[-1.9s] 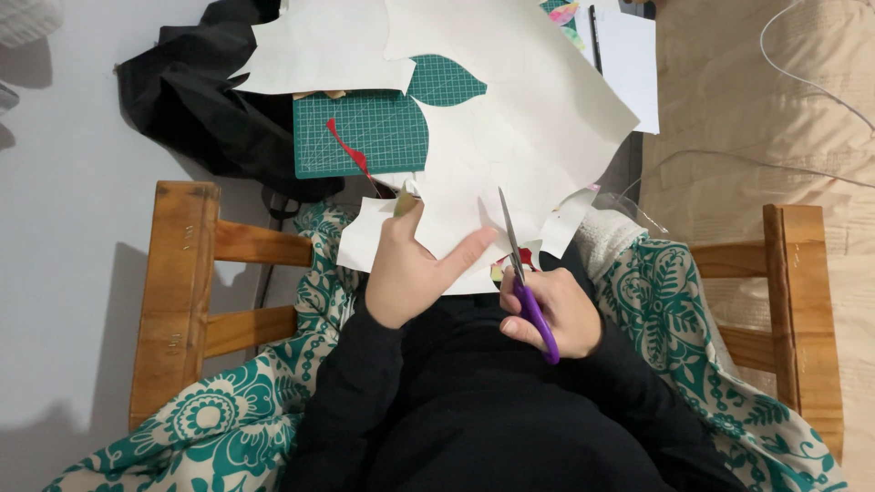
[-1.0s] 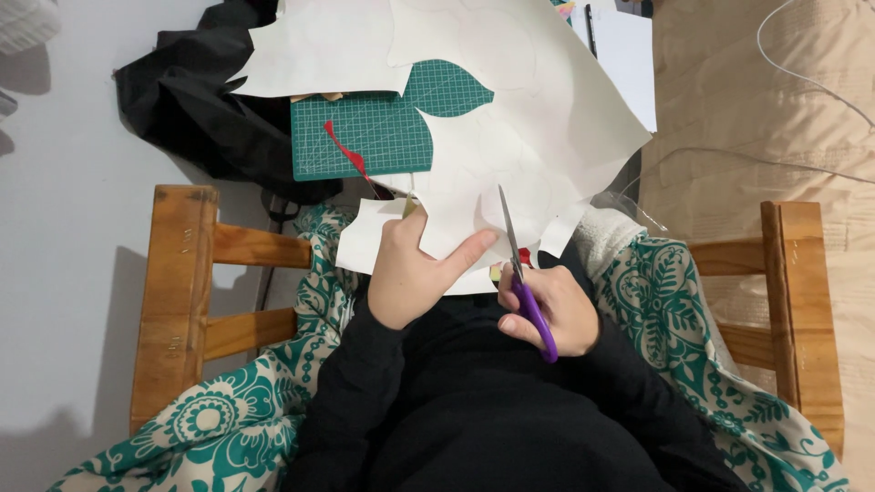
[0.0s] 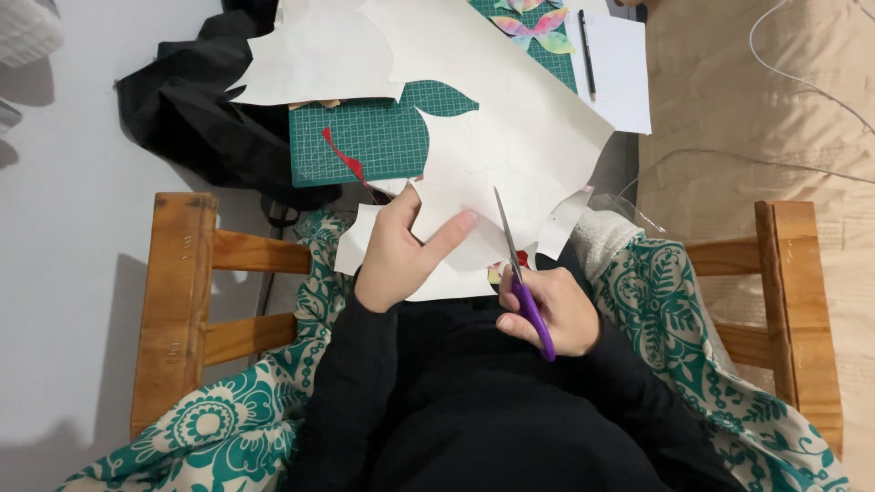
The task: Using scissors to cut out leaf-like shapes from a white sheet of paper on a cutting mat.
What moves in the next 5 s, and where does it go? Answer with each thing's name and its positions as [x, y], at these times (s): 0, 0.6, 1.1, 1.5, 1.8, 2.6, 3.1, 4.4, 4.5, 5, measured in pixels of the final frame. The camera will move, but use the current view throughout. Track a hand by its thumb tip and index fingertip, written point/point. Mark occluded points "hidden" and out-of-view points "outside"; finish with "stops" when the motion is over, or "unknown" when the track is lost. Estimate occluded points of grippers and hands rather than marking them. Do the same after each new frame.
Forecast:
purple-handled scissors: [518, 276] [535, 271] [535, 271] [537, 271] [538, 270] [539, 269] [536, 266] [525, 284] stops
large white sheet with leaf cutouts: [492, 130] [458, 141] [458, 144] [460, 144] [464, 147] [508, 145] [536, 139] [508, 197] stops
left hand: [474, 218]/[459, 202] [505, 238]/[479, 209] [500, 239]/[476, 211] [500, 241]/[476, 214] [501, 243]/[478, 218] [488, 237]/[461, 196] [509, 247]/[489, 218] [481, 246]/[457, 168] stops
right hand: [493, 322]/[513, 308] [508, 313]/[507, 313] [507, 312]/[510, 315] [504, 310]/[510, 315] [510, 305]/[513, 316] [507, 309]/[519, 318] [497, 304]/[513, 297] [518, 344]/[514, 314] stops

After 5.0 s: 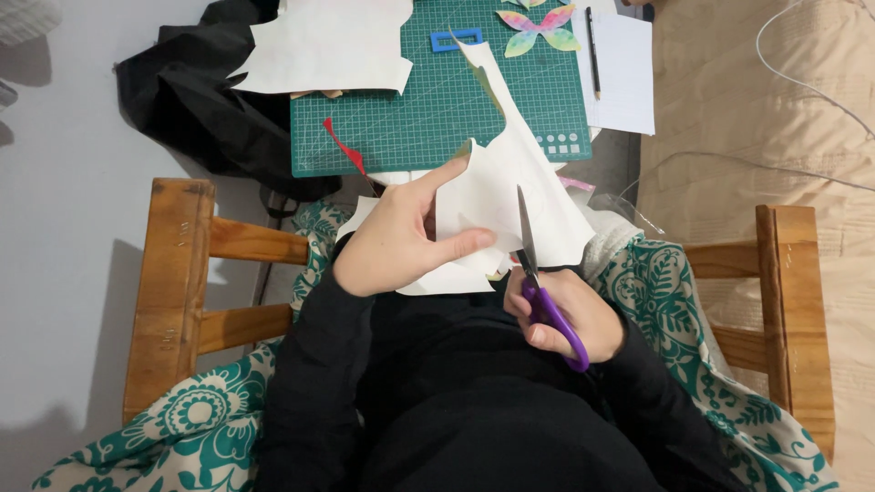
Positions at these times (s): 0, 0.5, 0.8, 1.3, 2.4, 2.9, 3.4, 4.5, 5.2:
large white sheet with leaf cutouts: [515, 189] [518, 191] [518, 196] [523, 199] [511, 195] [525, 197] [521, 200] [530, 202] [534, 202]
left hand: [489, 237]/[469, 157] [485, 237]/[471, 159] [495, 237]/[483, 157] [494, 237]/[490, 159] [500, 227]/[502, 154] [497, 233]/[506, 160] [502, 235]/[514, 155] [504, 240]/[523, 161] [511, 244]/[540, 162]
right hand: [521, 336]/[524, 317] [515, 336]/[534, 321] [518, 339]/[537, 321] [521, 336]/[539, 321] [526, 334]/[525, 331] [523, 334]/[528, 321] [516, 333]/[535, 324] [522, 333]/[540, 316] [529, 331]/[543, 309]

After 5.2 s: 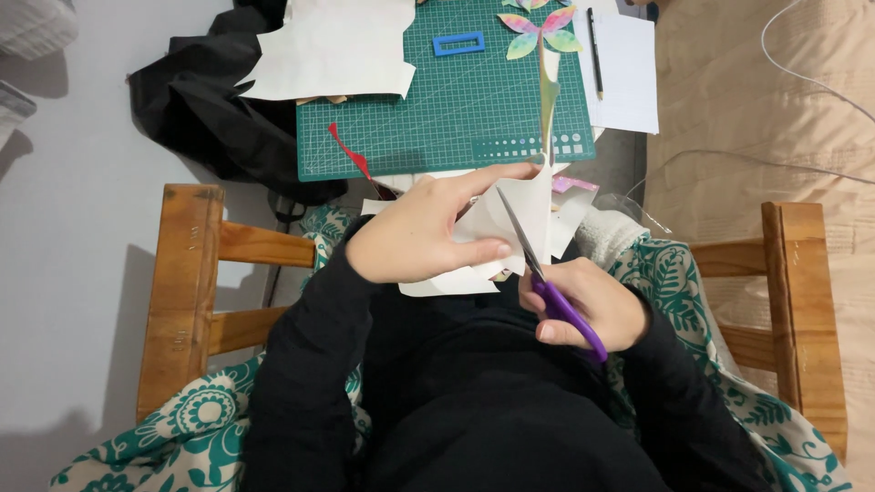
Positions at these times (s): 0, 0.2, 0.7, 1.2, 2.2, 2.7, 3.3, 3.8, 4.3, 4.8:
purple-handled scissors: [539, 277] [539, 277] [541, 278] [530, 274] [527, 286] [527, 287] [529, 285] [522, 294] [530, 286] [534, 290]
large white sheet with leaf cutouts: [528, 206] [530, 207] [530, 208] [506, 206] [526, 208] [531, 217] [536, 229] [538, 250] [550, 207] [552, 210]
left hand: [506, 248]/[533, 167] [504, 246]/[536, 167] [507, 251]/[537, 172] [491, 227]/[505, 170] [503, 260]/[499, 172] [505, 263]/[497, 175] [503, 260]/[485, 178] [491, 241]/[509, 212] [488, 251]/[499, 177] [489, 259]/[498, 180]
right hand: [526, 334]/[542, 312] [525, 336]/[545, 314] [527, 337]/[551, 315] [515, 329]/[531, 323] [503, 344]/[511, 333] [497, 338]/[510, 326] [500, 335]/[507, 329] [502, 341]/[509, 331] [507, 336]/[511, 337] [509, 337]/[510, 324]

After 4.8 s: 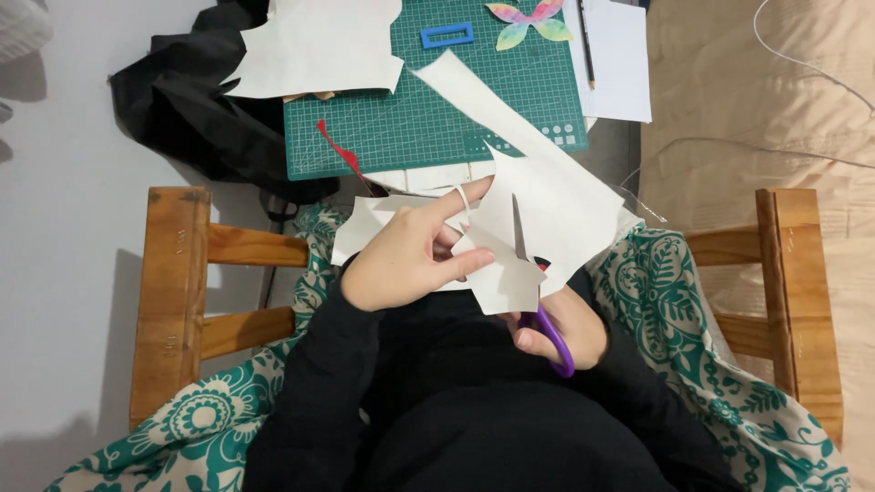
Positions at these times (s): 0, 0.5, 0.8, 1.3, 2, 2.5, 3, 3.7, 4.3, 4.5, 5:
large white sheet with leaf cutouts: [547, 205] [542, 203] [536, 205] [531, 231] [523, 186] [521, 188] [513, 183] [515, 186] [518, 193] [521, 197] [538, 205]
left hand: [484, 256]/[492, 176] [484, 258]/[488, 179] [483, 260]/[483, 180] [494, 224]/[506, 175] [498, 248]/[469, 188] [499, 257]/[474, 231] [512, 247]/[480, 251] [517, 251]/[477, 255] [516, 248]/[485, 236] [511, 243]/[483, 223] [517, 248]/[501, 226]
right hand: [506, 335]/[507, 321] [501, 335]/[516, 325] [500, 335]/[515, 324] [500, 334]/[517, 328] [510, 332]/[510, 331] [517, 327]/[505, 320] [520, 325]/[502, 318] [522, 326]/[513, 324] [514, 333]/[518, 353] [508, 335]/[515, 351] [494, 333]/[497, 315]

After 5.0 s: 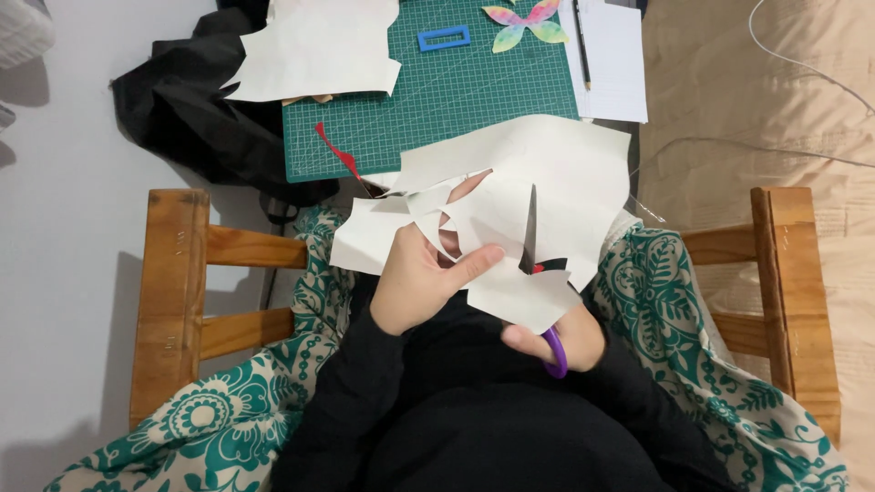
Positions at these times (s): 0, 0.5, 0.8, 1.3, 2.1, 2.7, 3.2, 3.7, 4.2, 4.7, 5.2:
purple-handled scissors: [532, 283] [534, 280] [533, 280] [530, 280] [532, 280] [531, 280] [530, 284] [508, 281] [536, 257] [516, 251] [521, 256]
large white sheet with leaf cutouts: [533, 202] [531, 202] [520, 202] [515, 202] [526, 206] [528, 213] [535, 227] [447, 187] [539, 204] [538, 204] [527, 207]
left hand: [512, 244]/[497, 224] [512, 243]/[494, 234] [500, 248]/[481, 182] [498, 251]/[483, 177] [495, 255]/[489, 170] [486, 259]/[483, 174] [481, 260]/[499, 175] [460, 212]/[464, 133] [495, 219]/[477, 143] [497, 202]/[484, 209] [478, 203]/[467, 222]
right hand: [492, 330]/[495, 313] [497, 325]/[499, 320] [510, 331]/[507, 314] [518, 342]/[511, 303] [506, 330]/[499, 292] [517, 323]/[513, 310] [516, 327]/[535, 331] [522, 327]/[517, 348] [528, 295]/[505, 297] [497, 295]/[489, 285] [508, 304]/[517, 295]

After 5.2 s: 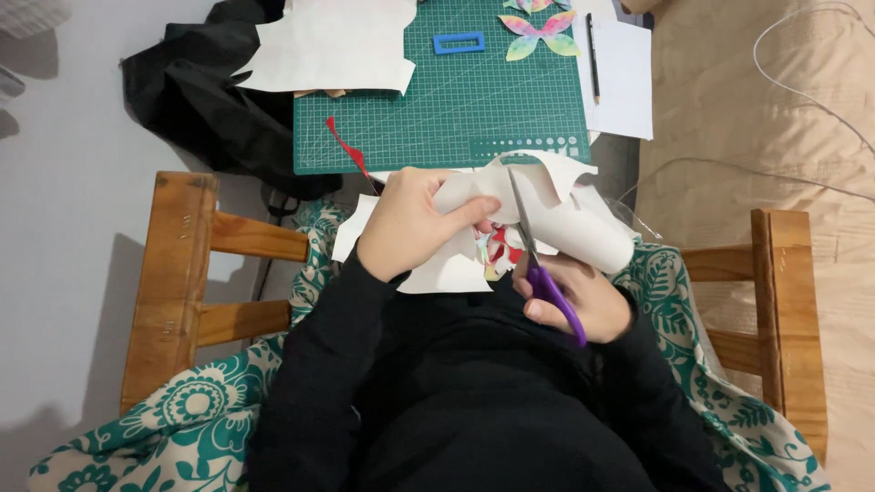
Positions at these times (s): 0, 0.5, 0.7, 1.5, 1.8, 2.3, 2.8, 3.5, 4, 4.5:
large white sheet with leaf cutouts: [544, 208] [543, 213] [544, 213] [533, 211] [524, 215] [524, 217] [526, 215] [546, 224] [548, 220] [552, 217]
left hand: [496, 201]/[483, 219] [496, 210]/[485, 226] [496, 211]/[488, 227] [499, 211]/[491, 231] [506, 218]/[497, 235] [507, 217]/[498, 234] [508, 217]/[500, 226] [524, 218]/[516, 214] [517, 226]/[512, 218] [506, 225]/[494, 214]
right hand: [517, 303]/[524, 295] [523, 313]/[525, 300] [523, 315]/[524, 300] [518, 315]/[536, 306] [519, 318]/[532, 301] [518, 316]/[537, 306] [518, 314]/[540, 306] [504, 315]/[501, 311] [496, 307]/[491, 310] [496, 303]/[498, 314]

